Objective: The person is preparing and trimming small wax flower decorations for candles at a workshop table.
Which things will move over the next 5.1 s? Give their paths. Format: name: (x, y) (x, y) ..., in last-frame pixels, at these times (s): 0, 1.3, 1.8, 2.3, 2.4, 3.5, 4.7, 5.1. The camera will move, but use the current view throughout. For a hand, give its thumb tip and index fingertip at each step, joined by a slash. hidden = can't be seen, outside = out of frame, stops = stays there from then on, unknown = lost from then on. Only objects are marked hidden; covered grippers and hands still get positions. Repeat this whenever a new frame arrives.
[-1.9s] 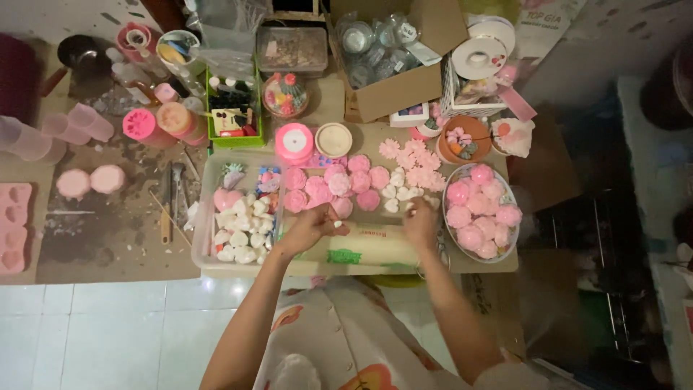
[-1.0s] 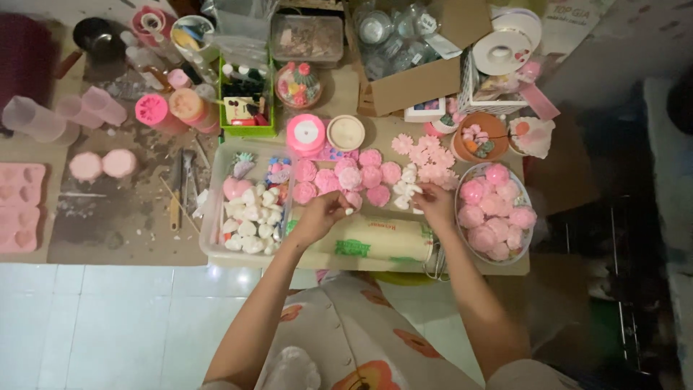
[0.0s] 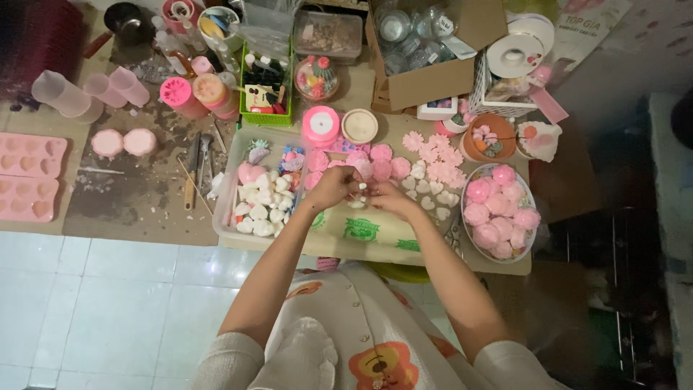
metal scissors: (455, 238) (455, 238) (455, 238) (455, 238) (455, 238) (454, 232) (400, 216) (393, 227)
left hand: (359, 187)/(360, 186) (360, 185)/(361, 184) (361, 182)/(361, 182) (355, 181)/(354, 181) (355, 186)/(353, 185) (357, 201)/(361, 195) stops
right hand: (363, 201)/(356, 193) (368, 211)/(360, 195) (362, 215)/(358, 199) (360, 212)/(362, 181) (361, 211)/(360, 186) (447, 241)/(449, 246) (407, 236)/(415, 209) (404, 247)/(410, 220)

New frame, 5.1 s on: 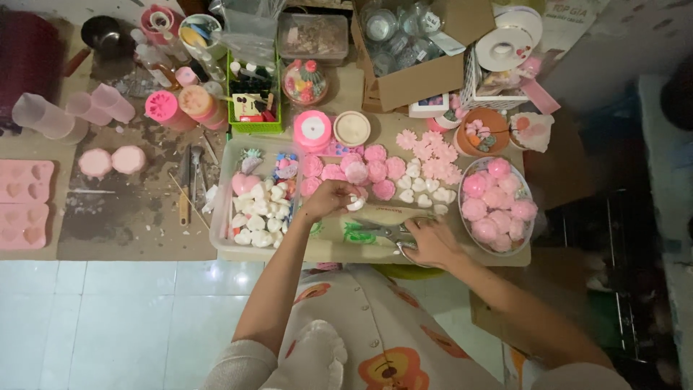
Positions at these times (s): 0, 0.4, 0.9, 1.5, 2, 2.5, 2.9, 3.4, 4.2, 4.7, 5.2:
metal scissors: (392, 232) (374, 232) (435, 238) (456, 241) hidden hidden hidden (460, 249) stops
white wax heart: (355, 204) (357, 201) (333, 167) (394, 196) (411, 207) (417, 218) (421, 237) (417, 221) (418, 225) (421, 228) (423, 234)
left hand: (352, 202)/(359, 197) (354, 200)/(359, 195) (325, 166)/(325, 161) (379, 196)/(384, 188) (397, 206)/(404, 199) (402, 211)/(411, 205) (418, 226)/(430, 214) (411, 221)/(421, 208) (416, 238)/(415, 210) (421, 241)/(423, 215) (425, 245)/(427, 219)
right hand: (404, 250)/(407, 222) (375, 247)/(385, 224) (425, 244)/(438, 246) (441, 249)/(457, 256) (448, 226)/(445, 203) (422, 225)/(430, 221) (423, 223)/(439, 211) (456, 224)/(464, 209) (445, 234)/(451, 232) (441, 208)/(447, 206) (419, 225)/(417, 212)

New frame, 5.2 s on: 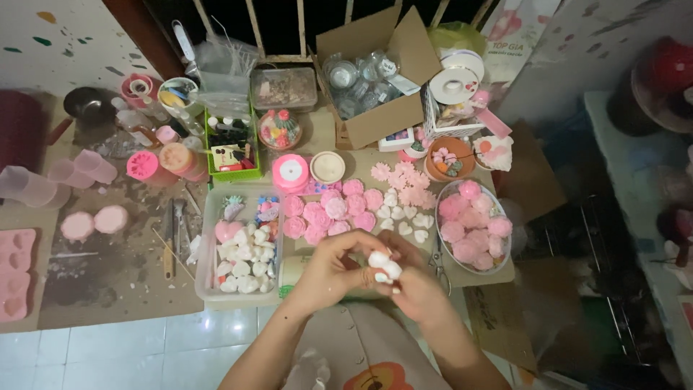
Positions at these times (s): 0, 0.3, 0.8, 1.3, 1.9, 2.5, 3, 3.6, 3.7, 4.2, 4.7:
white wax heart: (384, 264) (385, 260) (389, 255) (385, 254) (386, 260) (381, 248) (341, 223) hidden hidden hidden hidden
left hand: (382, 275)/(382, 249) (383, 270)/(389, 253) (391, 265)/(376, 220) (384, 262)/(384, 247) (385, 268)/(386, 249) (379, 260)/(383, 243) (330, 226)/(335, 215) (215, 268)/(208, 263) (217, 270)/(208, 263) (241, 265)/(236, 262) (280, 266)/(266, 249)
right hand: (383, 255)/(380, 244) (413, 261)/(409, 244) (403, 268)/(405, 247) (403, 248)/(407, 240) (399, 244)/(392, 240) (388, 256)/(377, 247) (397, 245)/(406, 242) (424, 262)/(430, 260) (426, 263)/(431, 260) (415, 276)/(416, 272) (410, 255)/(408, 260)

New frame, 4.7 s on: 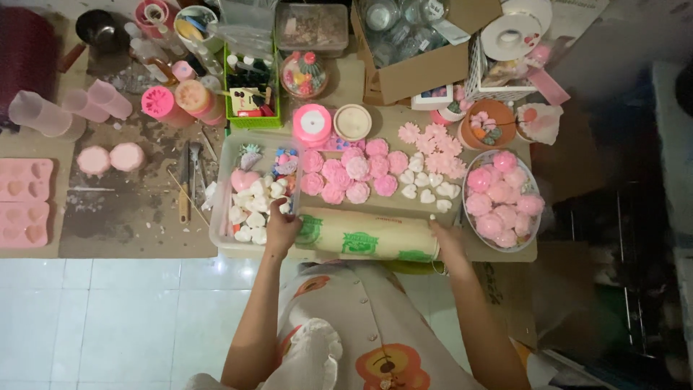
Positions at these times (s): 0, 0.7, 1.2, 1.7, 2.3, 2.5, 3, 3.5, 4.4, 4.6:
left hand: (298, 220)/(284, 201) (296, 214)/(283, 199) (374, 220)/(373, 214) (371, 219)/(371, 214) (370, 217)/(371, 213) (369, 217)/(369, 209) (351, 248)/(373, 205) (350, 247)/(369, 209) (415, 232)/(421, 229) (414, 230)/(420, 227)
right hand: (431, 220)/(428, 225) (379, 216)/(378, 213) (384, 215)/(383, 209) (414, 218)/(413, 210) (419, 213)/(420, 213) (422, 214)/(423, 212) (425, 214)/(427, 210) (427, 219)/(430, 215) (440, 205)/(449, 202) (432, 208)/(450, 199)

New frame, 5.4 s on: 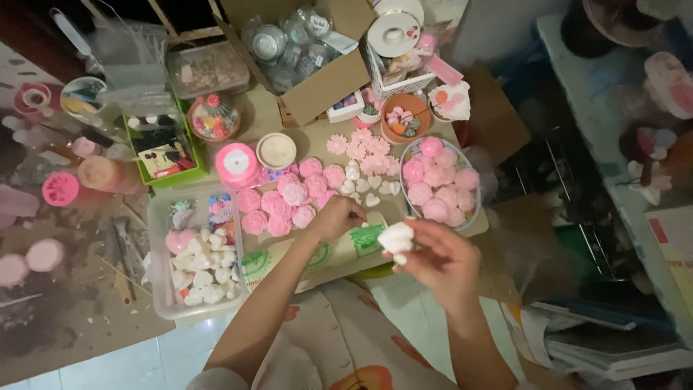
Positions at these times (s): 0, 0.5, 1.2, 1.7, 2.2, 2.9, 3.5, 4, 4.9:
white wax heart: (396, 237) (414, 308) (355, 216) stops
left hand: (359, 225)/(364, 220) (359, 225)/(364, 221) (357, 214)/(362, 211) (357, 210)/(360, 204) (354, 206)/(358, 203) (346, 212)/(352, 203) (341, 226)/(339, 218) (334, 211)/(335, 206) (351, 219)/(348, 214)
right hand: (404, 254)/(407, 219) (423, 329)/(434, 286) (361, 213)/(354, 205) (367, 211)/(355, 204) (354, 226)/(349, 211) (350, 226)/(348, 213) (352, 227)/(351, 217) (352, 230)/(353, 221) (353, 227)/(358, 223)

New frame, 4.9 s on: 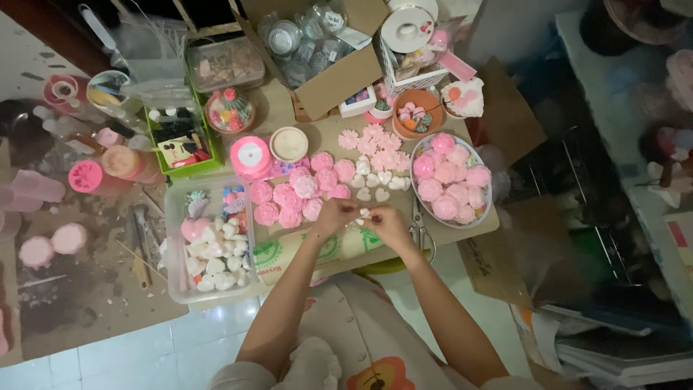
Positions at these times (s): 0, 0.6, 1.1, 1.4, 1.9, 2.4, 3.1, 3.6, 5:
metal scissors: (419, 229) (413, 229) (425, 256) (399, 234) (396, 232) (393, 233) (369, 232) (425, 237) (451, 240)
white wax heart: (364, 214) (361, 214) (365, 211) (365, 211) (363, 209) (361, 206) (361, 202) (372, 172) (427, 189)
left hand: (361, 214)/(358, 209) (360, 208)/(361, 206) (364, 207)/(363, 203) (363, 207)/(363, 201) (362, 205)/(360, 202) (360, 201)/(360, 197) (358, 197)/(355, 194) (363, 168)/(364, 171) (410, 184)/(423, 178)
right hand: (363, 222)/(368, 218) (412, 243)/(418, 241) (424, 273)/(438, 265) (418, 248)/(428, 226) (414, 248)/(422, 223) (408, 249)/(416, 234) (374, 252)/(389, 242) (418, 247)/(433, 253) (445, 196)/(440, 197)

